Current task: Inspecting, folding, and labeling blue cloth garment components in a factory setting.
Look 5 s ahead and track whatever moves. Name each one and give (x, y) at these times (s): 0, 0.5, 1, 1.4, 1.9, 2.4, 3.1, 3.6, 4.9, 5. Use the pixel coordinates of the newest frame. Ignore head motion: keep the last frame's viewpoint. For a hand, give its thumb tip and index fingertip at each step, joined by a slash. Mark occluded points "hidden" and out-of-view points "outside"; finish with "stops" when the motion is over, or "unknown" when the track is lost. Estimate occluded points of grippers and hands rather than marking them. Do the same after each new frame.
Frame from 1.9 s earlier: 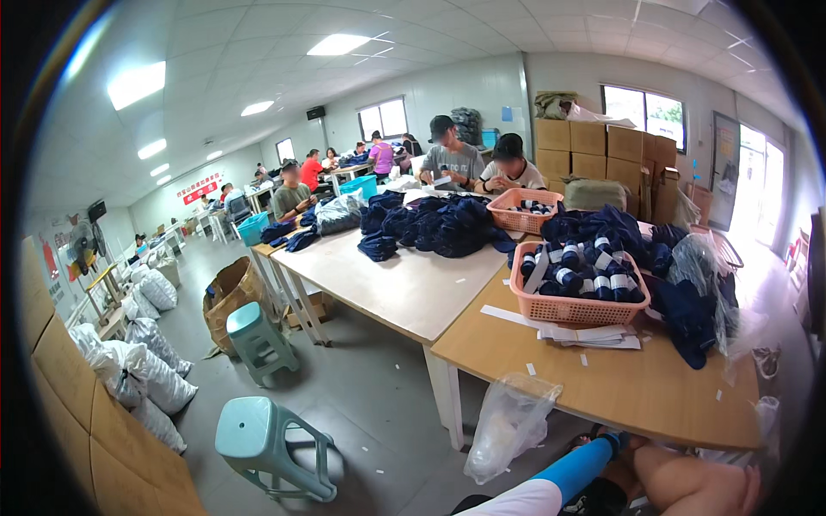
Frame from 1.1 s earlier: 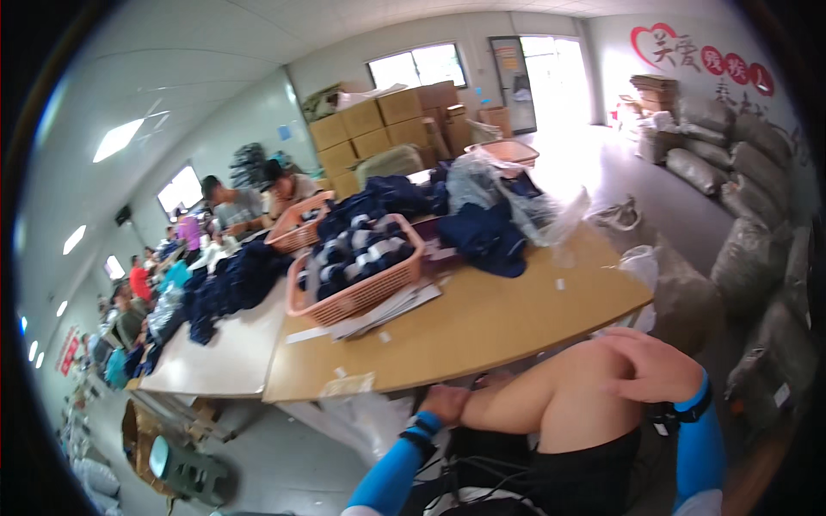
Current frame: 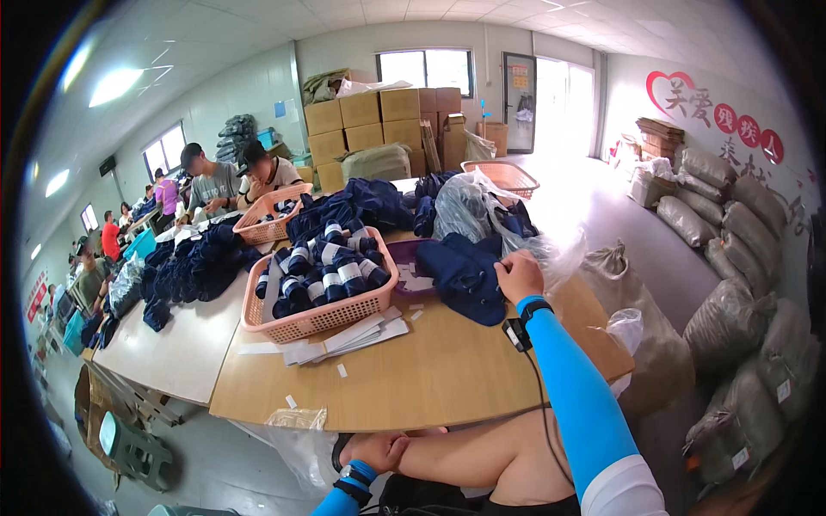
navy sock pair with white trim: (483, 267) (476, 261) (407, 363) (418, 379) (421, 383) (409, 382) (411, 380) (424, 381) (423, 396) (421, 395)
left hand: (405, 441)/(405, 440) (405, 438)/(402, 429) (395, 357)/(413, 357) (398, 362)/(386, 356) (403, 359)/(393, 349) (389, 351)/(380, 338) (386, 348)/(381, 337) (402, 349)/(400, 329) (415, 371)/(412, 346) (413, 369)/(408, 344)
right hand: (500, 267)/(507, 271) (499, 232)/(504, 238) (448, 343)/(461, 350) (453, 405)/(468, 407) (445, 389)/(443, 358) (437, 421)/(429, 402) (443, 426)/(433, 417) (439, 383)/(425, 361) (449, 438)/(439, 422) (445, 431)/(436, 416)

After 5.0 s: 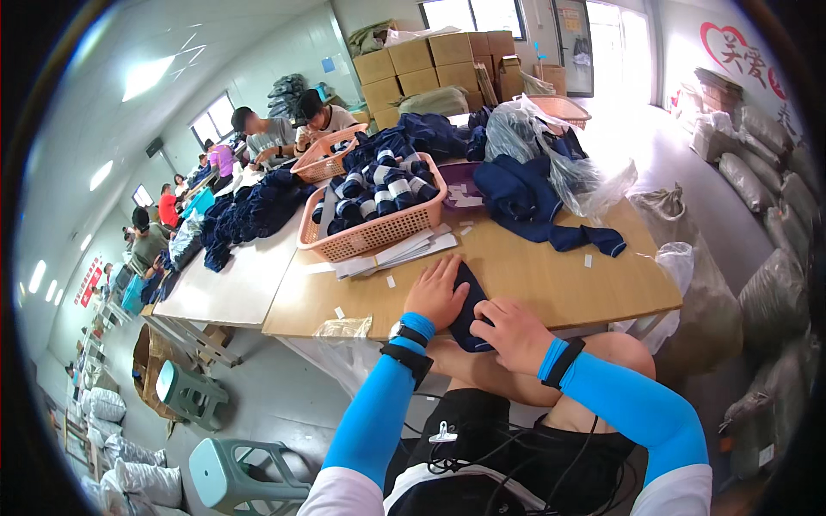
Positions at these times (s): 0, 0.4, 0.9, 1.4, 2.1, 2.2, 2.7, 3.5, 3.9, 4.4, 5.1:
navy sock pair with white trim: (470, 310) (469, 293) (467, 263) (477, 293) (476, 302) (485, 297) (482, 296) (483, 299) (483, 297) (465, 271) (465, 271)
navy eye mask: hidden hidden hidden hidden hidden hidden hidden hidden hidden (493, 269) (496, 302)
bunch of navy eye masks: hidden hidden hidden hidden (548, 134) (564, 136) (584, 135) (577, 61) (504, 192) (508, 208) (508, 208)
left hand: (463, 284)/(459, 260) (449, 281)/(443, 271) (448, 257)/(443, 242) (478, 287)/(471, 263) (480, 307)/(464, 276) (490, 311)/(471, 277) (492, 321)/(476, 284) (487, 313)/(472, 279) (489, 309)/(476, 275) (498, 298)/(477, 254) (491, 310)/(477, 312)
right hand: (490, 348)/(481, 330) (500, 311)/(490, 293) (502, 285)/(495, 271) (504, 343)/(495, 307) (562, 227)/(551, 199) (571, 154)/(568, 138) (586, 140)/(599, 137) (591, 79)/(596, 65) (529, 200)/(539, 196) (509, 251)/(497, 250) (485, 315)/(463, 314)

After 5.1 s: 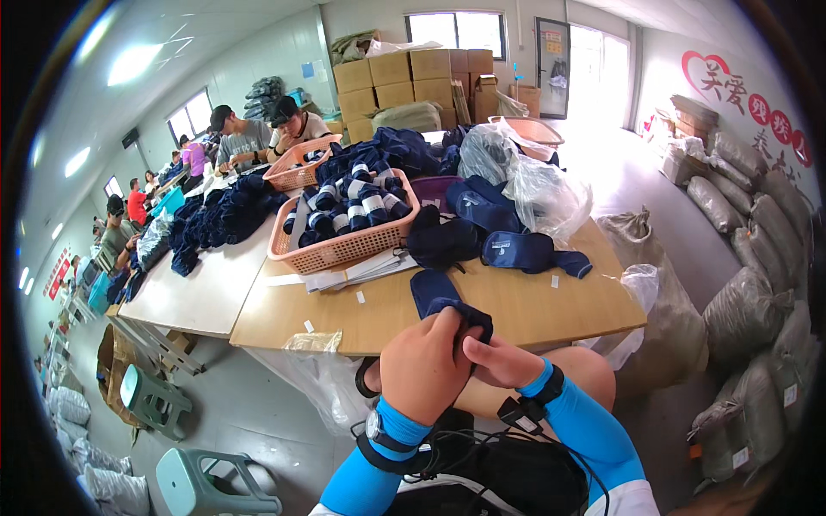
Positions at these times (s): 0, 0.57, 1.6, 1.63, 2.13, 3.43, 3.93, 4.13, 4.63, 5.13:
navy sock pair with white trim: (434, 292) (434, 292) (434, 292) (434, 292) (434, 292) (441, 313) (411, 299) (400, 290) (412, 312) (403, 308)
navy eye mask: (465, 322) (440, 338) (441, 346) (445, 341) (447, 320) (528, 278) (513, 286) (503, 292) (495, 299) (470, 304)
left hand: (460, 330)/(446, 332) (444, 355)/(442, 335) (439, 357)/(438, 342) (437, 353)/(435, 339) (465, 340)/(463, 328) (443, 357)/(454, 318) (404, 260)/(397, 247) (397, 275)/(390, 265) (406, 335)/(413, 313) (399, 304)/(385, 292)
right hand: (454, 335)/(431, 333) (437, 322)/(422, 337) (457, 310)/(431, 321) (462, 309)/(434, 318) (477, 305)/(452, 311) (568, 269)/(544, 265) (550, 271)/(527, 271) (542, 273)/(519, 275) (530, 277)/(509, 282) (505, 285)/(486, 295)

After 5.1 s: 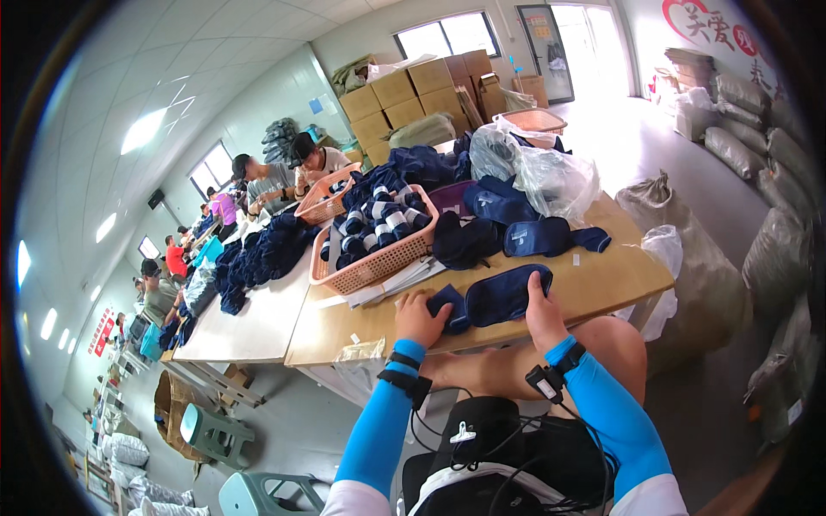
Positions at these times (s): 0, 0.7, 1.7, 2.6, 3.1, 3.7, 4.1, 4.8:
navy sock pair with white trim: (448, 308) (406, 302) (427, 316) (413, 302) (420, 306) (435, 315) stops
navy eye mask: (507, 294) (475, 327) (459, 313) (440, 296) (438, 291) (454, 324) (449, 324) (451, 318)
left hand: (444, 305)/(430, 297) (393, 300)/(387, 298) (413, 313)/(411, 301) (394, 297)/(396, 286) (400, 299)/(401, 286) (422, 304)/(420, 294) stops
right hand: (535, 271)/(522, 284) (496, 320)/(494, 292) (469, 315)/(474, 305) (457, 321)/(459, 307) (459, 322)/(460, 319) (464, 324)/(461, 316) (456, 333)/(456, 324) (456, 319)/(450, 300)

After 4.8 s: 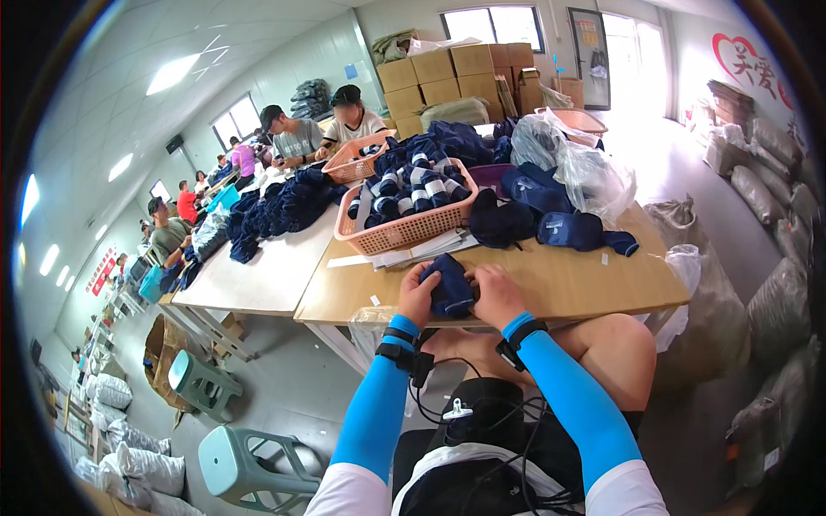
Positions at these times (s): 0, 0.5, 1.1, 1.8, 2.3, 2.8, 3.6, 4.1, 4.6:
navy eye mask: (467, 295) (466, 301) (469, 298) (460, 300) hidden hidden hidden (429, 262) (431, 262)
left hand: (437, 272)/(438, 265) (429, 263)/(434, 253) (431, 268)/(433, 262) (420, 270)/(426, 262) (421, 273)/(428, 265) (423, 269)/(427, 264) (436, 269)/(439, 266) (439, 278)/(433, 267) (439, 285)/(432, 271)
right hand: (472, 298)/(469, 277) (476, 292)/(472, 288) (476, 292)/(478, 285) (471, 301)/(468, 295) (469, 300)/(470, 297) (464, 306)/(467, 301) (467, 320)/(466, 308) (465, 312)/(467, 311) (464, 306)/(467, 303)

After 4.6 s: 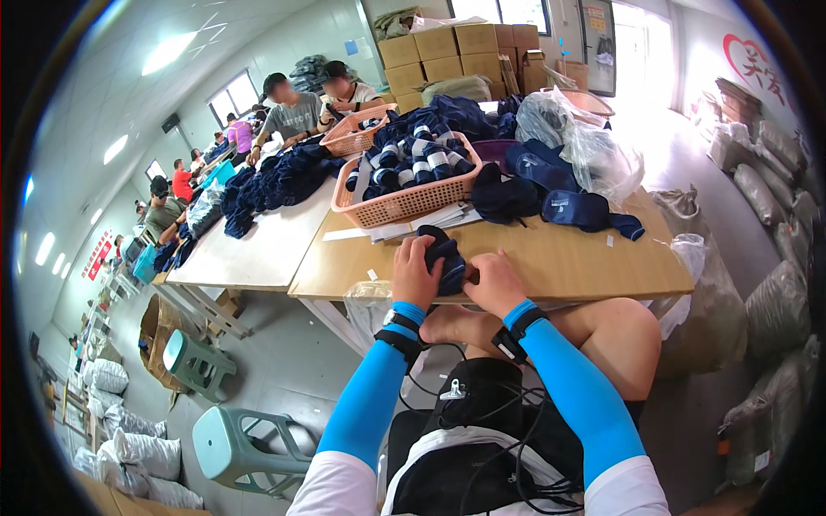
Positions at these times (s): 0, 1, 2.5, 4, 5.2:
navy sock pair with white trim: (447, 267) (446, 265) (460, 278) (451, 280) (446, 281)
navy eye mask: (432, 236) (432, 238) (441, 251) stops
left hand: (440, 260)/(433, 245) (450, 289)/(452, 262) (446, 278)/(450, 243) (433, 252)/(429, 251) (444, 314)/(449, 287)
right hand: (465, 283)/(468, 280) (467, 297)/(468, 293) (470, 305)/(468, 285) stops

